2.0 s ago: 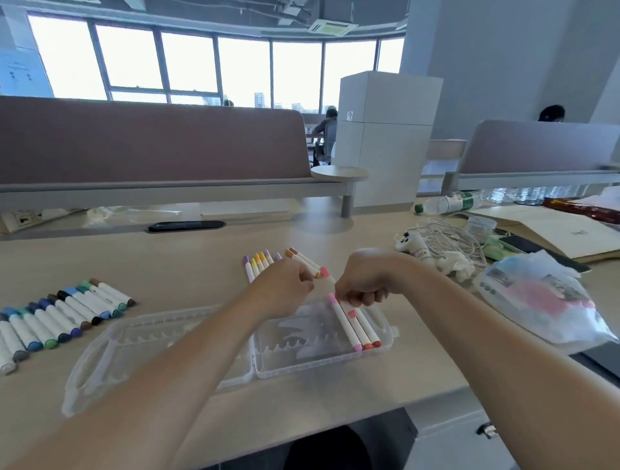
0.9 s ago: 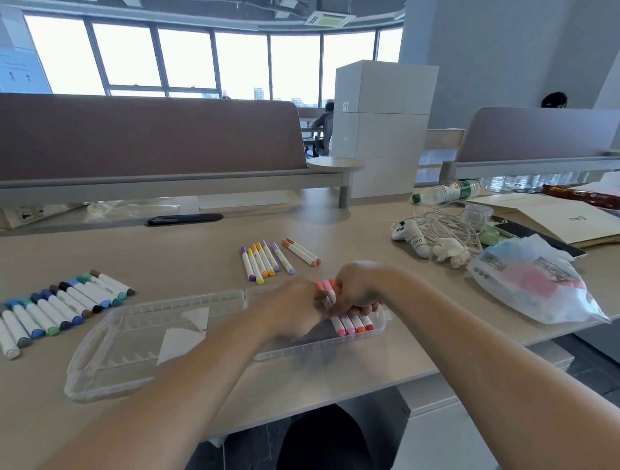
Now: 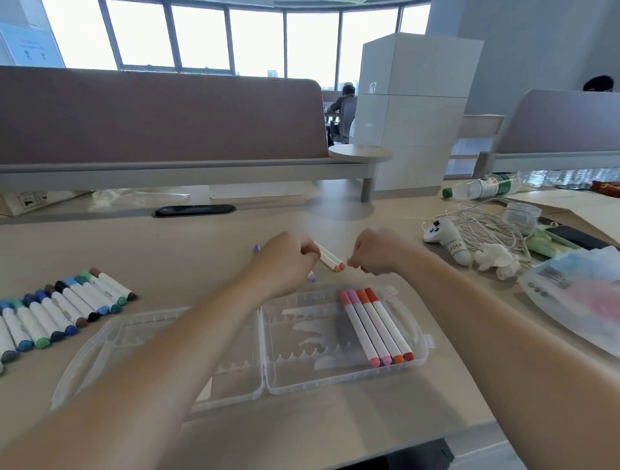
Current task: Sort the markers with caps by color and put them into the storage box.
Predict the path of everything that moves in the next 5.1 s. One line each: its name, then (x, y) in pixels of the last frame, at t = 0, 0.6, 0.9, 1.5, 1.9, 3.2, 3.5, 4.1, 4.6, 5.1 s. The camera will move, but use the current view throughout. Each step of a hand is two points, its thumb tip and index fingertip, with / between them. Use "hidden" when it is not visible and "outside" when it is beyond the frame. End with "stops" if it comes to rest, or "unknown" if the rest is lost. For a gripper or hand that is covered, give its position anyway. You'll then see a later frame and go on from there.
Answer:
white marker with dusty rose cap: (329, 255) (325, 250) (331, 245) (359, 336) (352, 333) stops
white marker with ochre cap: (325, 259) (325, 259) (325, 259) (325, 259) (325, 259) (316, 254) (325, 261) (341, 333) stops
left hand: (312, 251)/(323, 258) (307, 242)/(317, 250) (298, 250)/(310, 257) (339, 313)/(355, 315) (348, 326)/(353, 327) (287, 242)/(300, 246) (285, 257)/(298, 266) (323, 318)/(323, 336) (331, 328)/(330, 332) (310, 278)/(322, 281)
right hand: (351, 263)/(361, 265) (342, 263)/(344, 262) (343, 255)/(347, 260) (361, 332)/(377, 339) (355, 334)/(379, 338) (333, 271)/(337, 271) (337, 272)/(344, 279) (344, 344)/(371, 348) (348, 343)/(372, 338) (338, 301)/(354, 308)

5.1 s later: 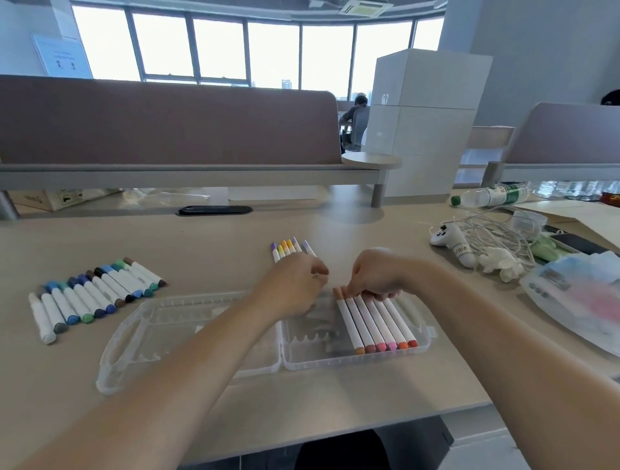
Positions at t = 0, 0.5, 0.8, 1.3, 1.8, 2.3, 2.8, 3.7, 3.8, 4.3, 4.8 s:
white marker with purple cap: (275, 253) (275, 253) (276, 263) (304, 268) (343, 315) (340, 322) (344, 327) stops
white marker with lavender cap: (297, 245) (297, 245) (297, 245) (297, 245) (297, 245) (297, 245) (297, 245) (303, 253) (301, 253) (312, 257) (338, 323)
left hand: (324, 270)/(334, 274) (260, 235)/(269, 239) (246, 243)/(253, 249) (282, 263)/(278, 269) (334, 312)/(341, 313) (334, 320)/(339, 321) (315, 268)/(322, 278) (285, 247)/(288, 256) (283, 246)/(286, 255) (290, 259)/(291, 268) (311, 316)/(319, 328)
right hand: (348, 293)/(363, 299) (280, 255)/(296, 257) (274, 267)/(281, 265) (313, 274)/(321, 275) (354, 321)/(366, 324) (339, 328)/(366, 327) (339, 293)/(359, 299) (308, 252)/(314, 256) (306, 254)/(312, 257) (330, 268)/(331, 265) (342, 326)/(353, 329)

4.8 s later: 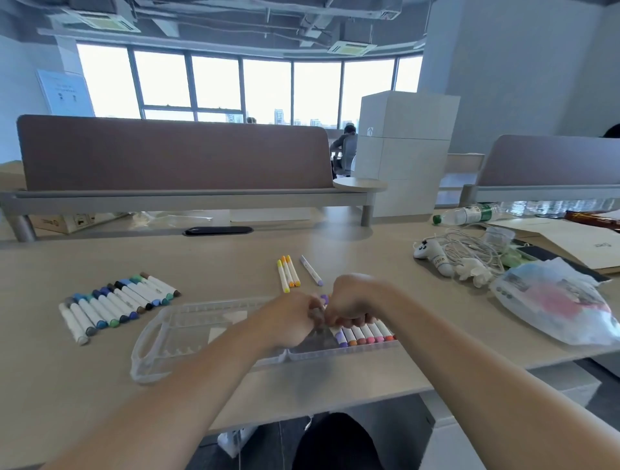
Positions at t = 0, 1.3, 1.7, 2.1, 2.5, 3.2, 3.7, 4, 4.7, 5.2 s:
white marker with pale lilac cap: (311, 270) (312, 270) (313, 272) (320, 324) (319, 325) (324, 332) stops
white marker with orange-yellow cap: (288, 271) (288, 271) (288, 271) (288, 271) (288, 271) (288, 271) (288, 271) (277, 269) (304, 308) (310, 326)
left hand: (310, 316)/(318, 326) (291, 265)/(297, 270) (292, 280)/(290, 288) (307, 317)/(316, 323) (309, 321)/(313, 331) (271, 267)/(271, 277) (269, 266)/(274, 271) (266, 265)/(270, 273) (298, 299)/(303, 293) (322, 338)/(306, 332)
right hand: (337, 323)/(346, 323) (311, 274)/(319, 271) (322, 277)/(326, 279) (326, 323)/(337, 328) (317, 327)/(341, 324) (303, 270)/(309, 273) (291, 265)/(295, 268) (285, 266)/(289, 270) (313, 311)/(320, 310) (304, 320)/(326, 317)

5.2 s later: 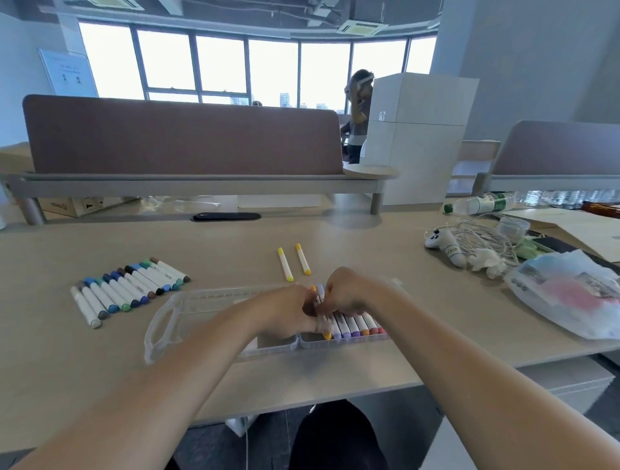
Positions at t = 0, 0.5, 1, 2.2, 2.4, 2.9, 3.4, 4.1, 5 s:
white marker with golden yellow cap: (303, 259) (303, 259) (302, 257) (312, 317) (311, 319) (294, 321) stops
white marker with lemon yellow cap: (286, 265) (286, 265) (286, 265) (286, 265) (286, 265) (286, 265) (290, 263) (303, 320) (267, 335)
left hand: (334, 326)/(317, 320) (327, 310)/(322, 303) (284, 258)/(287, 262) (318, 324)/(311, 315) (321, 326)/(309, 316) (275, 257)/(280, 261) (277, 264)/(275, 258) (302, 315)/(300, 315) (264, 294)/(264, 282)
right hand: (315, 308)/(338, 306) (319, 296)/(338, 301) (304, 262)/(310, 265) (314, 310)/(330, 311) (312, 316)/(330, 311) (287, 263)/(303, 267) (297, 265)/(301, 270) (303, 311)/(322, 312) (278, 288)/(289, 292)

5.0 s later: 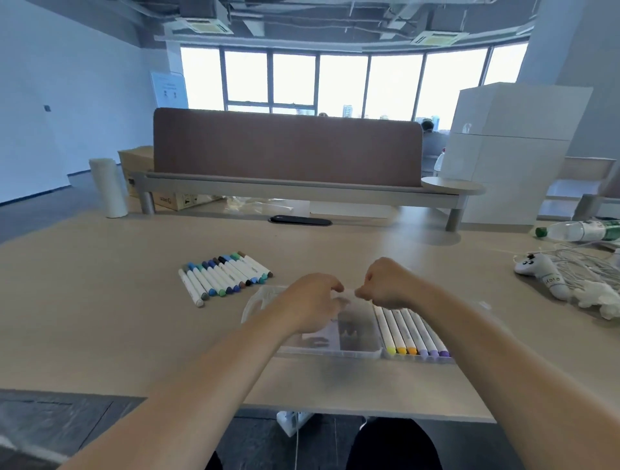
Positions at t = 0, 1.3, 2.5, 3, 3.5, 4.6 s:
white marker with navy cap: (220, 277) hidden (229, 269) (315, 317) (331, 320) (331, 331)
left hand: (347, 297)/(346, 285) (212, 263)/(218, 261) (187, 260)/(197, 259) (309, 306)/(308, 291) (322, 324)/(317, 332) (343, 344)/(335, 317)
right hand: (358, 294)/(368, 299) (253, 276)/(258, 277) (232, 272)/(239, 269) (318, 314)/(332, 318) (334, 322)/(352, 324) (329, 323)/(349, 326)

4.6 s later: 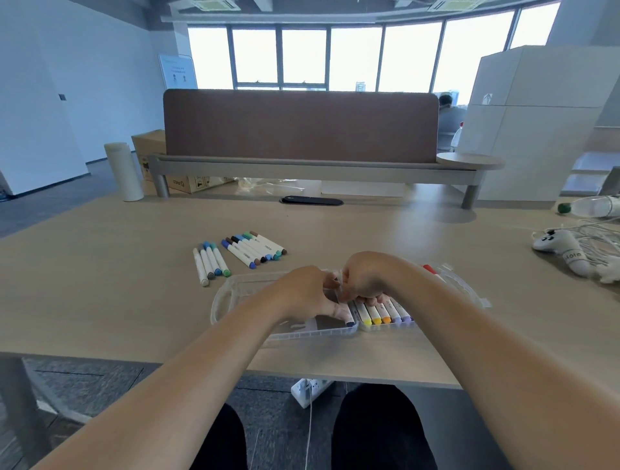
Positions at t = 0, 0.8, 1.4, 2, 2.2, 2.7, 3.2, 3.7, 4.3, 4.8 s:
white marker with royal blue cap: (239, 254) (239, 254) (239, 254) (227, 252) (236, 247) (317, 296) (334, 303) stops
left hand: (355, 318)/(347, 293) (219, 237)/(228, 246) (183, 240)/(192, 245) (203, 242)/(209, 248) (213, 238)/(218, 241) (310, 283)/(316, 284) (330, 297)/(327, 310) (342, 308)/(336, 298) (238, 242)/(242, 248) (233, 241)/(240, 242)
right hand: (340, 298)/(360, 301) (249, 262)/(260, 257) (220, 246)/(222, 247) (246, 259)/(242, 253) (244, 253)/(249, 251) (319, 300)/(333, 300) (341, 305)/(358, 305) (334, 294)/(355, 295) (278, 252)/(280, 251) (265, 247)/(264, 244)

